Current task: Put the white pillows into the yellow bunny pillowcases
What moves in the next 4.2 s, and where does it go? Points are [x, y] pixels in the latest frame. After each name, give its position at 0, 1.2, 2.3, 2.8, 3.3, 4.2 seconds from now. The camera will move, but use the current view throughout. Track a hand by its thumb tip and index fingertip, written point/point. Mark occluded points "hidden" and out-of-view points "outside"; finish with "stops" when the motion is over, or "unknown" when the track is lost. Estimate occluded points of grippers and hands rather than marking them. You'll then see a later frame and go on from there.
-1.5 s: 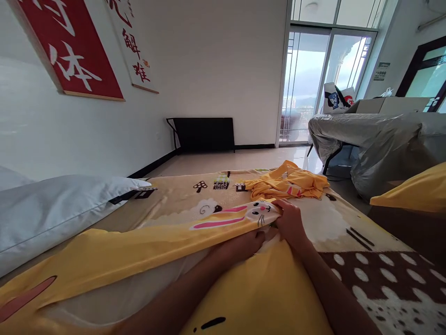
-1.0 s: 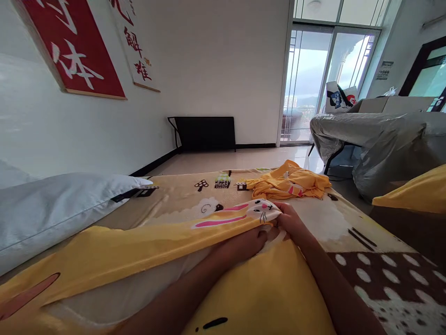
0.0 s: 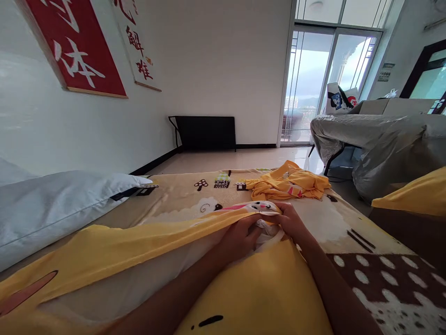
left hand: [262, 227]/[271, 220] [264, 226]/[270, 214] [258, 219]/[259, 215] [258, 217]/[258, 215] [256, 221]/[260, 218] [260, 217]/[262, 215]
right hand: [266, 216]/[261, 213] [272, 217]/[262, 215] [268, 221]/[262, 222] [268, 220]/[260, 223] [264, 223]/[261, 225] [265, 223]/[258, 215]

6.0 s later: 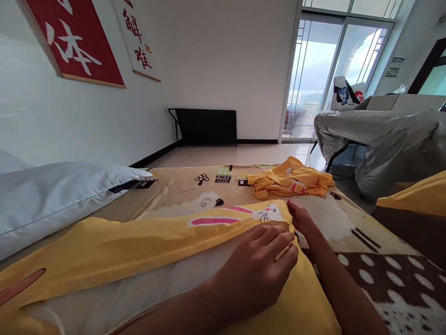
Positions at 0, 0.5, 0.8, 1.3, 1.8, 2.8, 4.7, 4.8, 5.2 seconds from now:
yellow bunny pillowcase: [178, 249] [176, 250] [176, 251] [177, 258] [179, 254] [181, 252] [78, 260] [93, 274] [110, 311]
white pillow: [143, 287] [140, 286] [137, 292] [147, 305] [149, 301] [106, 307] hidden hidden hidden
left hand: [286, 256]/[296, 248] [261, 225]/[265, 228] [268, 229]/[277, 232] [290, 290]/[287, 301] [289, 296]/[288, 296] [275, 298]/[278, 282] [45, 134]/[58, 162] [105, 165]/[93, 195] [262, 177]/[247, 154]
right hand: [285, 200]/[282, 206] [283, 206]/[281, 211] [283, 208]/[281, 205] [283, 204]/[287, 200] [282, 210]/[283, 210] [293, 190]/[292, 196] [269, 226]/[265, 198] [270, 223]/[265, 201] [278, 216]/[274, 203]

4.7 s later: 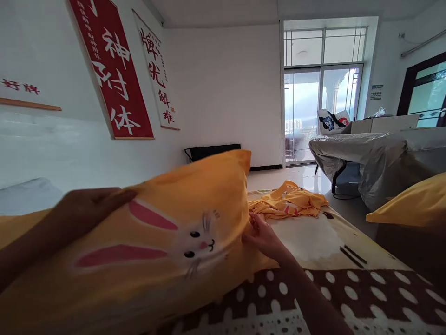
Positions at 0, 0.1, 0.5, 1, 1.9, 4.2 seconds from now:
yellow bunny pillowcase: [136, 247] [140, 256] [147, 271] [156, 268] [160, 259] [169, 247]
left hand: [133, 191]/[131, 202] [151, 202]/[142, 217] [222, 201]/[220, 189] [255, 197]/[246, 204] [271, 185]/[268, 187] [241, 146]/[230, 156]
right hand: [243, 238]/[242, 217] [245, 236]/[243, 220] [248, 229]/[248, 220] [250, 225]/[253, 222] [254, 221]/[259, 232] [257, 249]/[255, 229]

